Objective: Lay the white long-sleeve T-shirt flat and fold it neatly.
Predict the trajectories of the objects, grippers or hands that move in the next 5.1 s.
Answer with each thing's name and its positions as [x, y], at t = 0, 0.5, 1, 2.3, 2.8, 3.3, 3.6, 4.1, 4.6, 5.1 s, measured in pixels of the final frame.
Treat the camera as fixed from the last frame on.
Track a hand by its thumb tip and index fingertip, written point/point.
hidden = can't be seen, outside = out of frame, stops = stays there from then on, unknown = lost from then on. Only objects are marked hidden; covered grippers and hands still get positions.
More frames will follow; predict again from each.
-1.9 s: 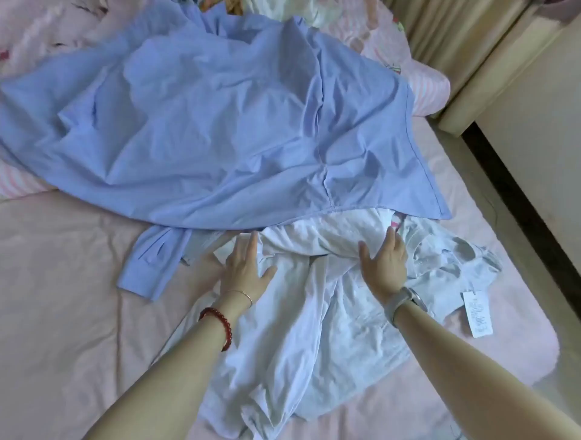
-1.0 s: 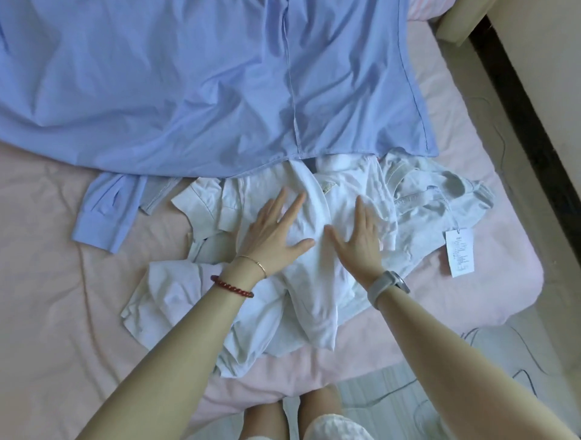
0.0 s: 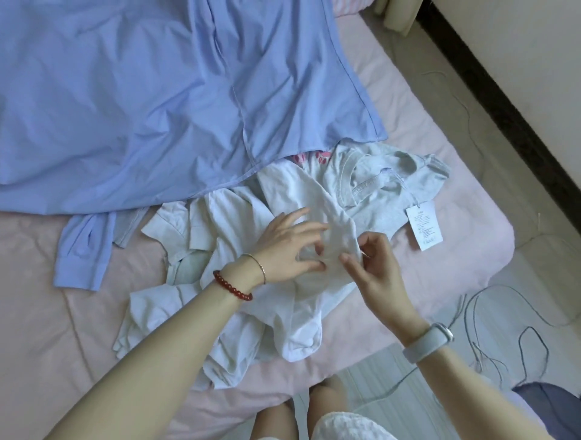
white long-sleeve T-shirt: [277, 263] [270, 268] [262, 273] hidden hidden hidden hidden hidden hidden hidden
left hand: [325, 262]/[327, 243] [281, 228]/[275, 222] [266, 224]/[263, 213] unknown
right hand: [340, 253]/[354, 246] [322, 225]/[328, 223] [304, 258]/[301, 235] unknown

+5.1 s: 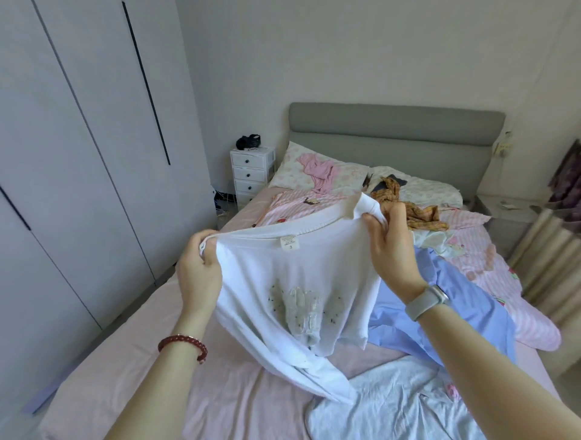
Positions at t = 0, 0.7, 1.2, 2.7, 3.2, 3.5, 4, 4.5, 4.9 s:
white long-sleeve T-shirt: [295, 295] [127, 398] [197, 306] [213, 354] [214, 358] [214, 360] [214, 359] [216, 357] [218, 356]
left hand: [209, 241]/[218, 233] [11, 206]/[12, 218] [159, 234]/[150, 231] [236, 416]/[230, 394] outside/[235, 419] outside/[236, 424] outside outside outside
right hand: [365, 216]/[375, 220] [267, 219]/[285, 222] [238, 234]/[250, 228] [261, 416]/[264, 422] [281, 421]/[277, 424] [269, 434]/[277, 432] outside [288, 439]/outside outside

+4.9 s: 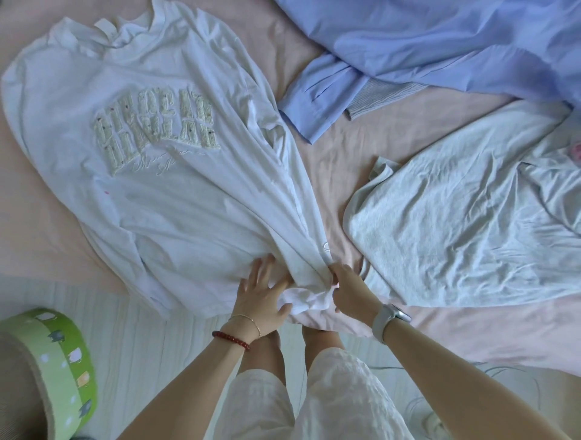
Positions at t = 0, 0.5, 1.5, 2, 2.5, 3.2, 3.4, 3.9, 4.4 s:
white long-sleeve T-shirt: [182, 172] [182, 170] [176, 198] [181, 196] [181, 198] [181, 197] [179, 198] [179, 191] [178, 204]
left hand: [289, 299]/[290, 273] [294, 312]/[289, 285] [266, 340]/[248, 312] [263, 312]/[263, 296] [235, 306]/[241, 304] [241, 308]/[238, 283] [233, 297]/[216, 272] [224, 287]/[220, 291] [142, 359]/[154, 331]
right hand: [339, 287]/[326, 275] [322, 275]/[326, 279] [314, 290]/[311, 280] [330, 294]/[332, 287] [308, 291]/[305, 302] [306, 288]/[303, 292] [327, 286]/[321, 287] [337, 267]/[337, 259] [330, 287]/[330, 284]

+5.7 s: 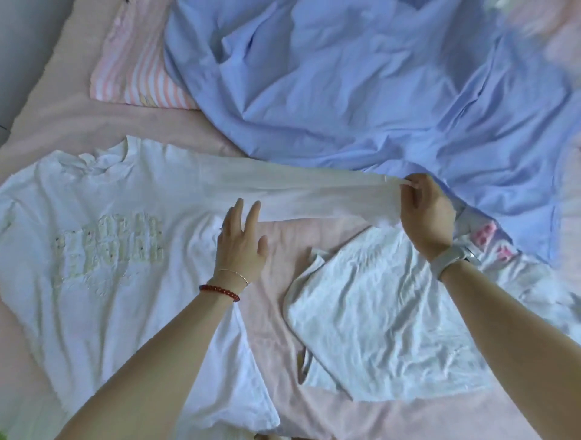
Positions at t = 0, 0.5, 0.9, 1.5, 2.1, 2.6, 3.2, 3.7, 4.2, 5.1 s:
white long-sleeve T-shirt: [136, 281] [166, 242] [177, 229] [113, 280] [124, 283] [119, 278] [108, 283] [95, 290] [133, 283] [71, 295]
left hand: [259, 238]/[253, 203] [295, 188]/[297, 167] [308, 171]/[307, 169] [122, 212]/[134, 219] [89, 331]/[74, 342] [35, 346]/[17, 361] outside [12, 405]/[4, 409] outside outside
right hand: [408, 184]/[406, 184] [418, 206]/[435, 207] [421, 201]/[422, 208] [116, 312]/[124, 305] [147, 312]/[143, 286] [96, 350]/[89, 328] [77, 360]/[74, 340] [90, 400]/[79, 371] [41, 366]/[43, 348] outside

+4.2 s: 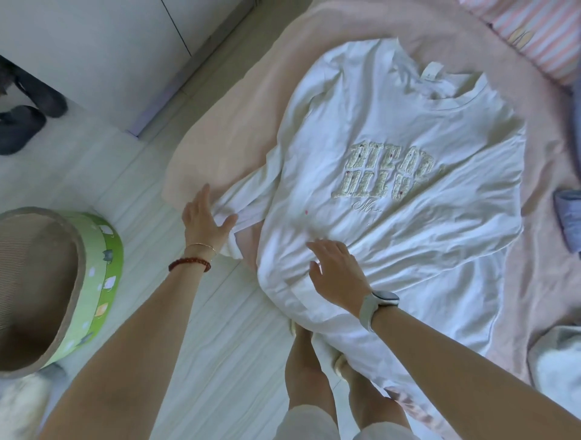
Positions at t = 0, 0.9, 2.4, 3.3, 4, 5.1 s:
white long-sleeve T-shirt: [381, 222] [384, 216] [390, 205] [399, 225] [392, 227] [381, 217]
left hand: [231, 216]/[211, 194] [231, 183]/[237, 177] [363, 130]/[362, 130] [364, 234]/[353, 228] [349, 302]/[342, 279] [361, 65]/[348, 38]
right hand: [312, 259]/[306, 239] [290, 190]/[283, 187] [459, 267]/[472, 283] [497, 308]/[493, 298] [426, 349]/[424, 326] [500, 118]/[516, 108]

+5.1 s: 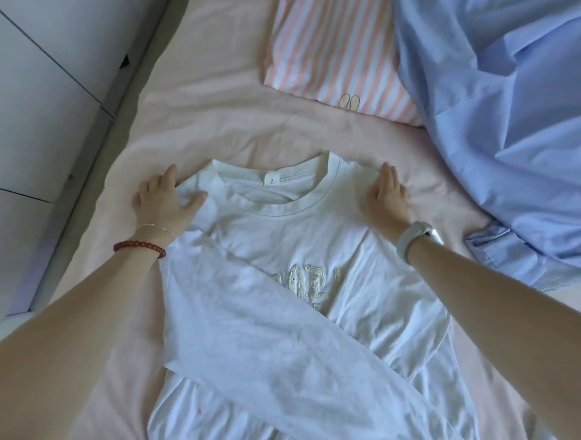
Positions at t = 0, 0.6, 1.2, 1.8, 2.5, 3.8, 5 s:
white long-sleeve T-shirt: [304, 340] [323, 384] [330, 427] [316, 415] [321, 427] [337, 327] [348, 324]
left hand: [201, 191]/[173, 168] [186, 308]/[180, 293] outside [161, 334]/[152, 340] [207, 353]/[186, 351] [210, 403]/[204, 380] [204, 259]/[193, 266]
right hand: [372, 186]/[383, 165] [426, 259]/[415, 244] [461, 421]/[448, 412] [396, 312]/[391, 282] [423, 315]/[429, 309] [472, 409]/[462, 378] [294, 323]/[288, 283]

